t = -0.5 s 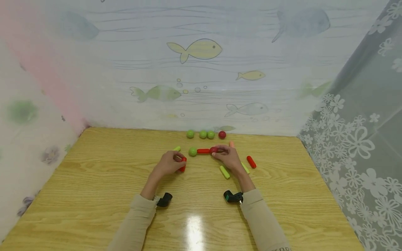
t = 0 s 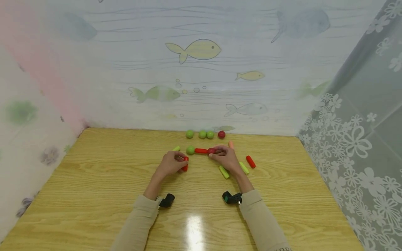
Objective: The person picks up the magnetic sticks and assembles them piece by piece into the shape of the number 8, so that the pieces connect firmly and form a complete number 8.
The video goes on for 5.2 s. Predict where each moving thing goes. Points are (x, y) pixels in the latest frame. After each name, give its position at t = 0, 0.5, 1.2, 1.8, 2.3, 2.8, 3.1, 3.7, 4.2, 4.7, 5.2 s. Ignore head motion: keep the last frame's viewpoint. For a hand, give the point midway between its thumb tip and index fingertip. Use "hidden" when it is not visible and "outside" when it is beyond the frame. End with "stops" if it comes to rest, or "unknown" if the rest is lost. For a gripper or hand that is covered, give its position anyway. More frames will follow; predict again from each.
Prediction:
red magnetic stick: (201, 151) (199, 155) (200, 155) (200, 151) (201, 150) (199, 160) (200, 158) (201, 154) stops
green magnetic ball: (190, 150) (188, 155) (189, 154) (189, 150) (190, 150) (188, 160) (189, 159) (190, 154) stops
red magnetic stick: (185, 164) (185, 168) (186, 166) (187, 161) (188, 161) (187, 172) (188, 171) (189, 166) stops
left hand: (185, 161) (185, 164) (185, 163) (186, 157) (187, 157) (184, 168) (184, 168) (180, 160) (176, 146) (176, 142) (179, 141)
right hand: (209, 152) (208, 157) (208, 156) (209, 152) (209, 151) (208, 159) (208, 158) (211, 153) (207, 154) (193, 166) (189, 166)

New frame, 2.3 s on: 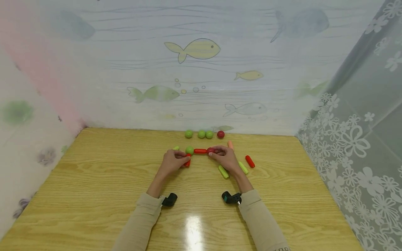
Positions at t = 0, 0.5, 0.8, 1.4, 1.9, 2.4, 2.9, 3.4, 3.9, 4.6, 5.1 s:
red magnetic stick: (200, 151) (199, 160) (200, 158) (201, 154) stops
green magnetic ball: (190, 151) (188, 160) (189, 159) (190, 155) stops
red magnetic stick: (188, 161) (187, 171) (189, 170) (190, 166) stops
green magnetic ball: (189, 134) (189, 134) (189, 134) (189, 134) (189, 134) (189, 134) (189, 134) (189, 134) (188, 138) (189, 140) (181, 139)
left hand: (187, 157) (185, 167) (184, 168) (180, 160) (176, 147) (176, 143) (179, 142) (182, 139) (186, 138) (188, 139) (181, 138)
right hand: (209, 151) (208, 159) (208, 158) (210, 153) (206, 154) (193, 166) (188, 166) stops

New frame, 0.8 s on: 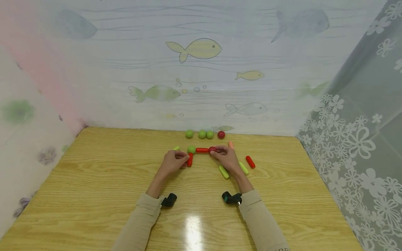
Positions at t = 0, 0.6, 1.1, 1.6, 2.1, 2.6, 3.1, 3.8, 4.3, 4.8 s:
green magnetic ball: (189, 134) (189, 134) (189, 134) (189, 134) (189, 134) (189, 134) (193, 126) (194, 128) (186, 126) (186, 132)
left hand: (186, 157) (183, 150) (180, 136) (180, 133) (183, 132) (186, 130) (190, 128) (192, 130) (185, 128) (183, 135)
right hand: (210, 150) (213, 145) (209, 146) (195, 155) (191, 155) (189, 155) (189, 156) (189, 157) stops

